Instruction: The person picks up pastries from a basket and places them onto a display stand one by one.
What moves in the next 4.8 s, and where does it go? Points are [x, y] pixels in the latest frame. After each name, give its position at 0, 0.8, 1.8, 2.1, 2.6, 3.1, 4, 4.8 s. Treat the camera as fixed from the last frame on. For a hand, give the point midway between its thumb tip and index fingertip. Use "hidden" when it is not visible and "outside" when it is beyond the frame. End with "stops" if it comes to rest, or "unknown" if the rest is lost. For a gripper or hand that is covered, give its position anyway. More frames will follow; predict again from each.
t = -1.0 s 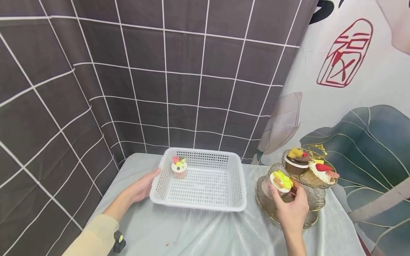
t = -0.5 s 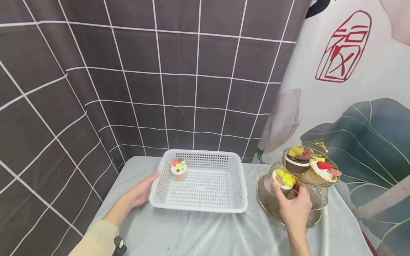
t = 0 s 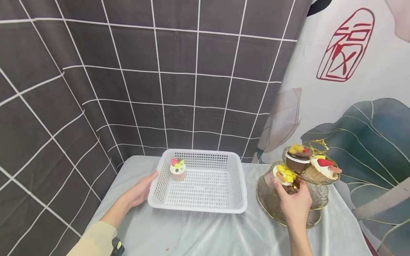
right hand: [288, 178] [289, 179] [295, 188] [298, 192] [262, 185] [231, 175] [209, 171] [199, 167]

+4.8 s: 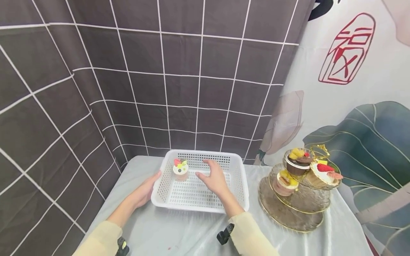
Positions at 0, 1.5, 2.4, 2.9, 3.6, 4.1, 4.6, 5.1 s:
cup pastry with white cream, strawberry and blueberry: [181, 169] [181, 169] [180, 169] [180, 171] [180, 171] [179, 175] [178, 178] [186, 177]
right hand: [201, 168] [188, 166] [180, 167] [182, 156] [181, 170] [181, 175] [181, 180] [189, 178]

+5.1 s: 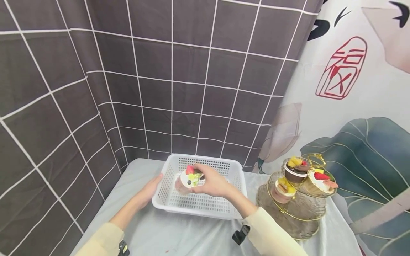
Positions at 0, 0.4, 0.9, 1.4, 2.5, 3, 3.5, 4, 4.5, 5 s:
cup pastry with white cream, strawberry and blueberry: [188, 180] [207, 176] [239, 176] [268, 189] [294, 209] [298, 212] [299, 207] [296, 201] [293, 199] [291, 199]
right hand: [191, 180] [212, 178] [247, 176] [277, 191] [304, 206] [308, 206] [310, 204] [304, 201] [301, 198] [299, 197]

